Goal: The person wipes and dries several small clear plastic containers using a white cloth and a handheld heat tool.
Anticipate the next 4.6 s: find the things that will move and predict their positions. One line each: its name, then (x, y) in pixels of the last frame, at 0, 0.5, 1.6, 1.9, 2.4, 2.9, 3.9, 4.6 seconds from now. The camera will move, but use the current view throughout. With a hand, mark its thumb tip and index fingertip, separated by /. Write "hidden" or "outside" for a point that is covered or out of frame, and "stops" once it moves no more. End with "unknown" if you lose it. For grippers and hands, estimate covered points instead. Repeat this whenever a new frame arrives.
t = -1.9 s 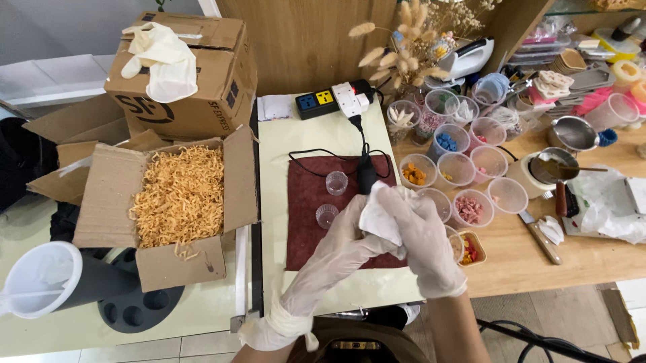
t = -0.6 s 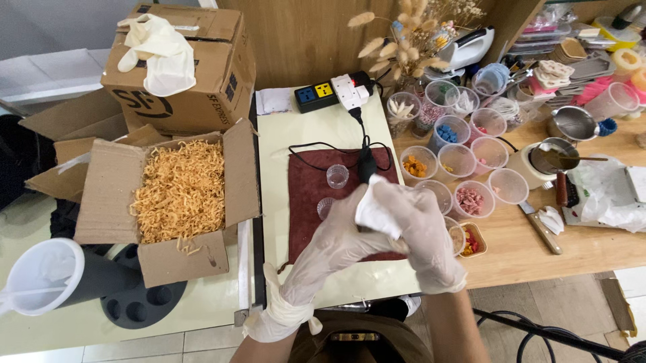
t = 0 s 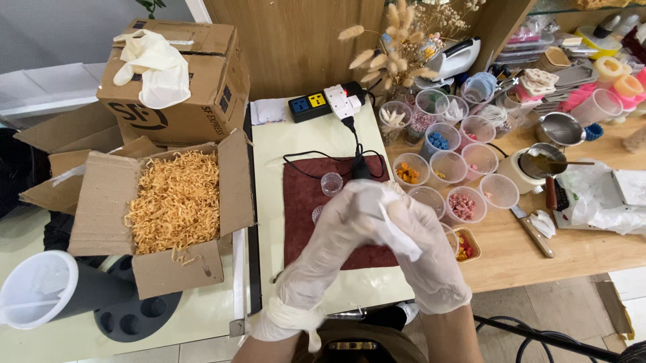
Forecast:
white cloth: (386, 217) (386, 206) (377, 194) (390, 198) (352, 208) (319, 218) (358, 194) (331, 208)
small clear plastic cup: hidden hidden (364, 203) (371, 190) (361, 204) (324, 212) (334, 207) hidden
left hand: (377, 221)/(384, 191) (374, 225)/(386, 181) (367, 209)/(376, 186) (342, 186)/(364, 168) (338, 186)/(356, 178) (302, 196)/(323, 183) (317, 178)/(349, 171) (335, 184)/(346, 175)
right hand: (387, 201)/(369, 203) (401, 201)/(384, 206) (385, 193)/(371, 192) (403, 192)/(391, 188) (348, 237)/(350, 215) (317, 261)/(313, 215) (379, 192)/(372, 176) (339, 220)/(334, 189)

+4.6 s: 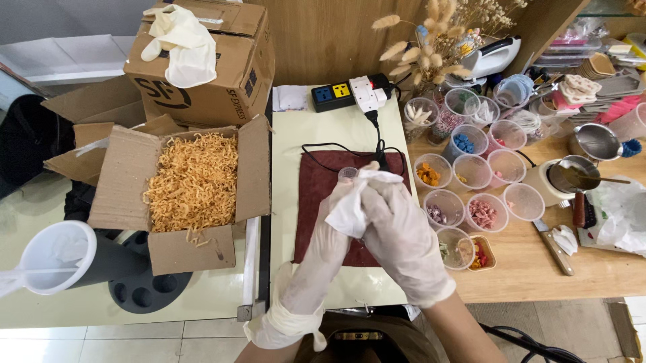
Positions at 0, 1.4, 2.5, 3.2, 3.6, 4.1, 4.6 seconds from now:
white cloth: (353, 207) (355, 242) (342, 224) (350, 221) (373, 237) (383, 204) (353, 216)
small clear plastic cup: hidden (348, 208) (316, 211) (336, 220) (354, 235) (378, 207) (346, 196)
left hand: (357, 181)/(368, 173) (311, 168)/(359, 152) (295, 167)/(330, 162) (316, 176)/(347, 175) (334, 177)/(362, 176) (356, 206)/(356, 200) (319, 187)/(349, 171)
right hand: (359, 220)/(358, 188) (348, 212)/(346, 211) (350, 224)/(317, 204) (353, 212)/(341, 196) (372, 240)/(353, 201) (402, 184)/(387, 181) (352, 218)/(353, 185)

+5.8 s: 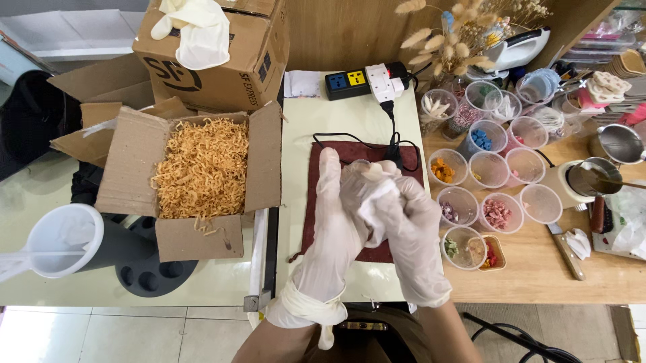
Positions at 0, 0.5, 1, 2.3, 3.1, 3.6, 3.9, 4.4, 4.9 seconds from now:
white cloth: (376, 208) (393, 201) (370, 207) (370, 209) (396, 211) (412, 206) (395, 211) (411, 213) (401, 213)
small clear plastic cup: (361, 190) (382, 199) (362, 189) (356, 191) (369, 201) (390, 185) (385, 193) (396, 196) (399, 186)
left hand: (320, 152)/(368, 169) (352, 168)/(382, 162) (338, 164)/(361, 164) (338, 158)/(361, 157) (352, 166)/(378, 167) (346, 174)/(379, 150) (347, 193)/(382, 163) (364, 185)/(387, 160) (391, 197)/(394, 158)
right hand: (374, 202)/(370, 185) (402, 172)/(389, 183) (376, 194)/(374, 194) (357, 213)/(379, 188) (366, 230)/(422, 163) (399, 205)/(408, 154) (382, 210)/(380, 183) (418, 190)/(394, 189) (414, 191)/(398, 184)

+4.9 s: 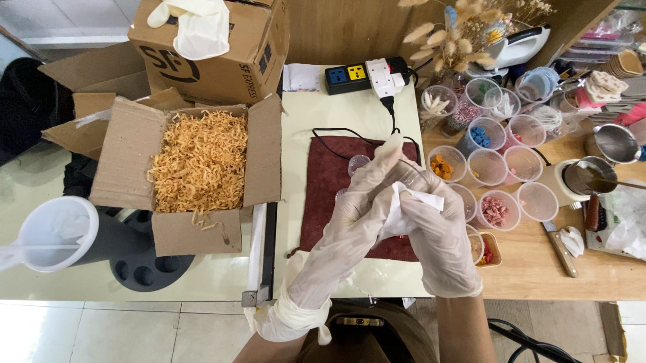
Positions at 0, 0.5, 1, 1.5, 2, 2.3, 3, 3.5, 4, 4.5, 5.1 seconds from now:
white cloth: (404, 209) (416, 207) (395, 211) (395, 220) (403, 231) (399, 232) (403, 237) (504, 167) (341, 195) (363, 211) (392, 248)
small clear plastic cup: (402, 182) (392, 190) (383, 199) (381, 204) (389, 208) (386, 205) (389, 194) (362, 207) (361, 208) (359, 210) (365, 215)
left hand: (394, 192)/(397, 153) (407, 225)/(404, 168) (397, 218)/(386, 152) (398, 226)/(389, 156) (407, 228)/(401, 179) (402, 227)/(401, 182) (393, 210)/(389, 159) (336, 167)/(388, 176) (348, 165)/(388, 180) (353, 166)/(378, 180) (351, 173)/(385, 176)
right hand: (417, 186)/(401, 180) (428, 183)/(418, 177) (405, 189)/(404, 185) (405, 188)/(408, 193) (418, 198)/(417, 194) (413, 193)/(418, 195) (427, 193)/(402, 197) (550, 161)/(540, 177) (363, 273)/(356, 212) (358, 258)/(355, 203) (438, 201)/(360, 215)

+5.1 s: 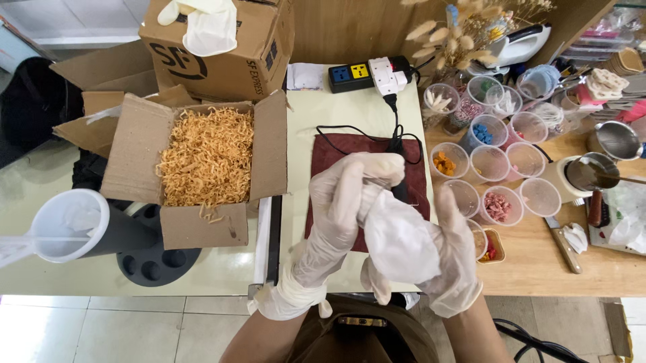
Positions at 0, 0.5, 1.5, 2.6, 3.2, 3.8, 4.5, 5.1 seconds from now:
white cloth: (398, 237) (403, 217) (435, 188) (417, 183) (399, 200) (385, 213) (367, 196) (361, 198)
small clear plastic cup: (371, 204) hidden hidden hidden hidden hidden (372, 185) (363, 190)
left hand: (358, 163)/(391, 166) (401, 189)/(396, 169) (433, 203)/(429, 158) (398, 173)/(409, 149) (392, 174)/(403, 158) (371, 170)/(380, 159) (351, 153)/(381, 140) (352, 150)/(387, 151)
right hand: (443, 190)/(366, 205) (392, 205)/(388, 203) (435, 171)/(418, 189) (406, 180)/(390, 197) (394, 181)/(381, 204) (383, 193)/(377, 212) (364, 210)/(366, 173) (369, 216)/(361, 178)

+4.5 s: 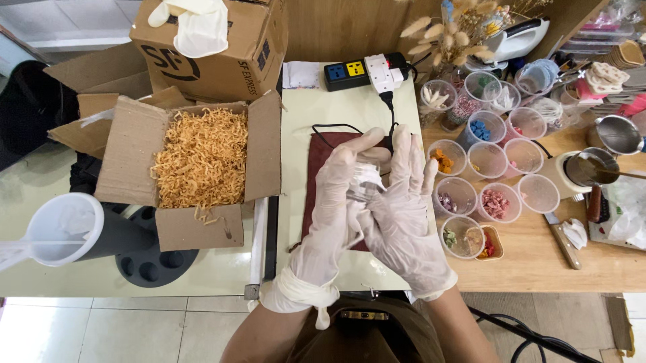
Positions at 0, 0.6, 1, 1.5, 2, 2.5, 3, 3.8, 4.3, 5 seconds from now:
white cloth: (361, 197) (355, 199) (369, 208) (463, 178) (392, 184) (431, 167) (379, 171) (375, 194) (382, 181) (386, 182)
small clear plastic cup: (365, 186) (357, 191) (365, 193) (356, 167) (369, 189) (370, 205) (365, 203) (373, 213) (371, 204) (377, 201)
left hand: (343, 154)/(375, 139) (344, 151)/(380, 151) (354, 145)/(392, 154) (324, 128)/(388, 134) (350, 143)/(390, 156) (354, 148)/(394, 180) (345, 144)/(396, 178) (359, 163)/(379, 153) (359, 153)/(372, 167) (372, 158)/(379, 163)
right hand: (359, 210)/(360, 173) (364, 217)/(355, 178) (375, 212)/(381, 158) (428, 201)/(431, 190) (398, 185)/(397, 162) (421, 164)/(435, 159) (402, 215)/(405, 215) (376, 196)/(371, 174) (383, 188)/(368, 173) (388, 186)/(380, 171)

